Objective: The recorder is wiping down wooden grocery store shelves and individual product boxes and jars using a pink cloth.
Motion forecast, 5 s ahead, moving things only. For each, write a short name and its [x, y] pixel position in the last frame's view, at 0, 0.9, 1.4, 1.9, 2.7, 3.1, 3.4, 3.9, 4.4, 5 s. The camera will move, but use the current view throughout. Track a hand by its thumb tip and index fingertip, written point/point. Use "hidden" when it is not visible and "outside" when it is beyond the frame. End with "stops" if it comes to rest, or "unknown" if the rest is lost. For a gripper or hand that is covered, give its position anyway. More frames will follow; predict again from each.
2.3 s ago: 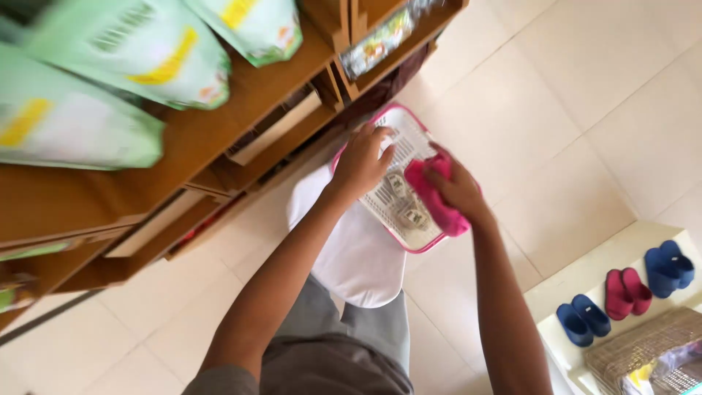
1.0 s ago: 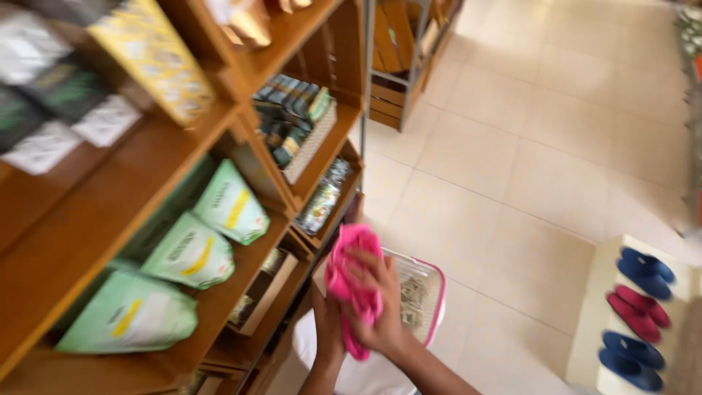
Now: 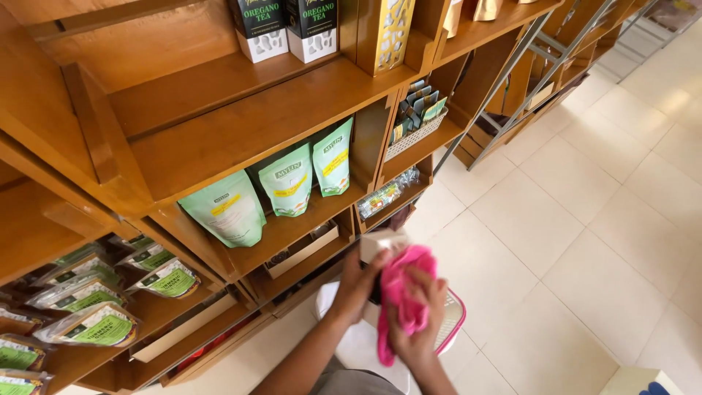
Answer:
pink cloth: [406, 294] [418, 285] [432, 273] [430, 277] [326, 82] [321, 66] [323, 76] [315, 78] [363, 110] [426, 268]
white and black oregano tea box: [380, 263] [385, 281] [397, 284] [384, 272] outside outside outside outside hidden hidden
left hand: [385, 251]/[391, 239] [374, 242]/[396, 240] [386, 265]/[402, 259] [371, 255]/[392, 264] outside outside outside [290, 0]/outside [329, 41]/[308, 18] [406, 253]/[409, 235]
right hand: [397, 289]/[404, 274] [408, 288]/[425, 259] [421, 274]/[425, 258] [413, 273]/[421, 245] [301, 76]/[297, 9] [295, 48]/[301, 44] [291, 52]/[307, 43] [294, 53]/[311, 41] [356, 104]/[353, 59] [420, 261]/[422, 240]

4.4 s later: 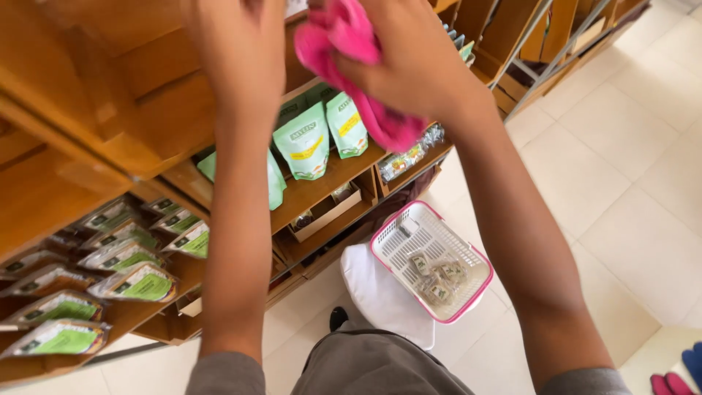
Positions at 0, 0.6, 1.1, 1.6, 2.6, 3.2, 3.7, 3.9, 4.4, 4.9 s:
pink cloth: [353, 71] [450, 240] [429, 248] [429, 275] [403, 247] [393, 284] [395, 277] [401, 289] [436, 254] [420, 258]
white and black oregano tea box: hidden hidden [417, 227] [411, 260] [374, 243] [379, 243] [372, 243] [364, 246] [408, 293] [390, 284]
left hand: outside [428, 225]/[432, 206] [418, 234]/[419, 220] [421, 264]/[417, 248] [367, 232]/[392, 224] [362, 226]/[383, 212] [356, 225]/[374, 212] [363, 224]/[356, 208] [400, 254]/[409, 243] [376, 238]/[394, 235]
right hand: [344, 65]/[335, 12] [443, 232]/[445, 210] [420, 244]/[424, 220] [429, 271]/[422, 253] [392, 284]/[389, 254] [386, 317]/[385, 291] [382, 306]/[388, 282] [398, 312]/[390, 285] [433, 261]/[434, 241] [410, 276]/[416, 254]

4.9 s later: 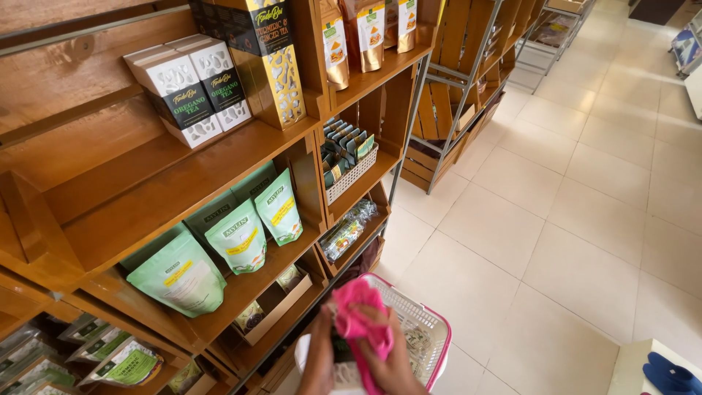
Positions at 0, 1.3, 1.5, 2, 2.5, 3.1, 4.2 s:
pink cloth: [362, 316] [357, 302] [365, 297] [329, 334] [258, 167] [231, 159] [248, 158]
white and black oregano tea box: [344, 353] [337, 329] [339, 327] [286, 243] [146, 94] [123, 105] [203, 100]
left hand: [321, 308]/[340, 303] [333, 310]/[359, 306] [332, 303]/[340, 302] [267, 248]/[248, 206] [175, 85]/[90, 33] [145, 93]/[72, 64] [220, 97]/[160, 56]
right hand: [356, 337]/[358, 313] [342, 324]/[346, 296] [352, 314]/[358, 283] [319, 339]/[318, 303] [232, 168]/[223, 110] [205, 158]/[195, 125] [226, 153]/[221, 112]

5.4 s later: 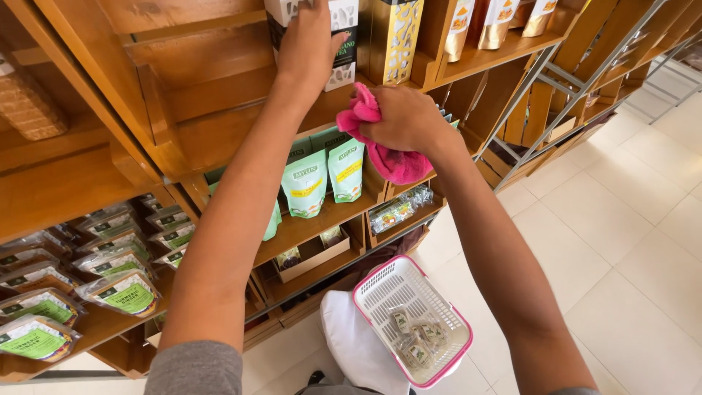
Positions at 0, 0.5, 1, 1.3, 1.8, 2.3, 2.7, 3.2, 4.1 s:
pink cloth: [384, 140] [409, 152] [453, 328] [430, 372] [431, 359] [435, 278] [391, 256] [393, 246] [389, 260]
white and black oregano tea box: [338, 42] outside stops
clear herb salt pouch: hidden hidden hidden [411, 345] [412, 336] [432, 249] [376, 227] [365, 230] [364, 241]
left hand: [343, 35]/outside [366, 42]/[339, 29] [417, 308]/[418, 303] [412, 354]/[401, 347] [409, 339]/[407, 339] [436, 249]/[438, 249] [378, 225]/[388, 231] [363, 232]/[380, 228] [352, 206]/[365, 204]
right hand: [360, 130]/[375, 114] [395, 150]/[388, 118] [445, 319]/[442, 304] [422, 361]/[429, 362] [425, 354]/[425, 341] [449, 262]/[436, 255] [384, 256]/[396, 240] [381, 252]/[380, 241] [387, 258]/[383, 246]

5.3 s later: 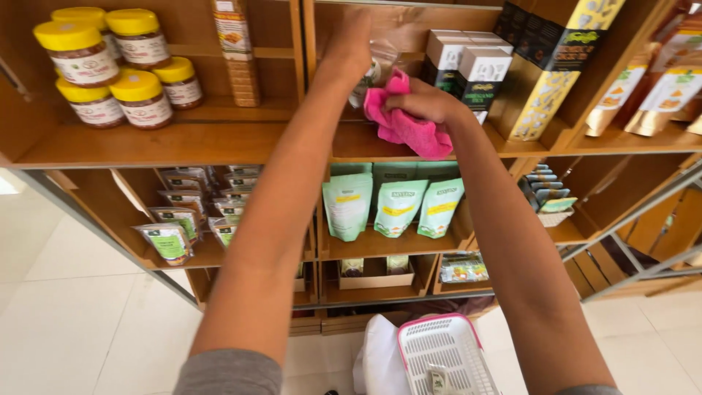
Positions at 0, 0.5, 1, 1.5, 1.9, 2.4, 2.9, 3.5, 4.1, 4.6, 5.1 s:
pink cloth: [406, 118] [404, 123] [547, 286] outside outside outside outside [442, 294] [515, 295] [471, 317] [485, 236]
clear herb salt pouch: [373, 71] hidden hidden hidden hidden hidden hidden hidden [338, 9] stops
clear herb salt pouch: hidden hidden hidden outside [469, 386] [472, 390] [444, 350] [433, 261] [418, 250] [420, 254] [481, 111]
right hand: [387, 104]/[383, 93] [384, 108]/[383, 98] [541, 267]/[537, 247] outside outside outside outside [435, 306]/[439, 281] [519, 292]/[522, 279] [483, 288]/[471, 276] [482, 208]/[478, 177]

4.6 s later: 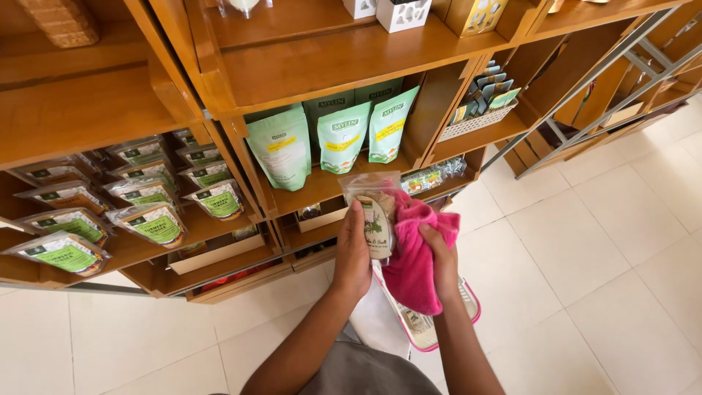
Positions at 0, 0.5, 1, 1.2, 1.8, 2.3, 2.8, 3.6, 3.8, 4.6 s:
pink cloth: [419, 250] [421, 196] [358, 47] [348, 41] [367, 57] [436, 293] [447, 344] [441, 365] [445, 358] [398, 255]
clear herb salt pouch: [372, 219] [403, 117] outside outside outside hidden hidden hidden hidden outside
clear herb salt pouch: [409, 316] [409, 316] [409, 316] [409, 316] [409, 316] [409, 316] [410, 340] [417, 337] [415, 332] [391, 223]
left hand: [354, 205]/[376, 196] [384, 109]/[380, 87] outside outside outside [435, 229]/[432, 225] [423, 311]/[415, 303] [430, 329]/[427, 325] [427, 326]/[422, 309] [383, 247]/[395, 238]
right hand: [425, 227]/[415, 216] [416, 175]/[410, 144] [325, 19]/outside [323, 21]/outside [335, 30]/[333, 6] [430, 275]/[430, 250] [444, 325]/[451, 313] [438, 345]/[444, 338] [443, 350]/[447, 329] [390, 270]/[395, 245]

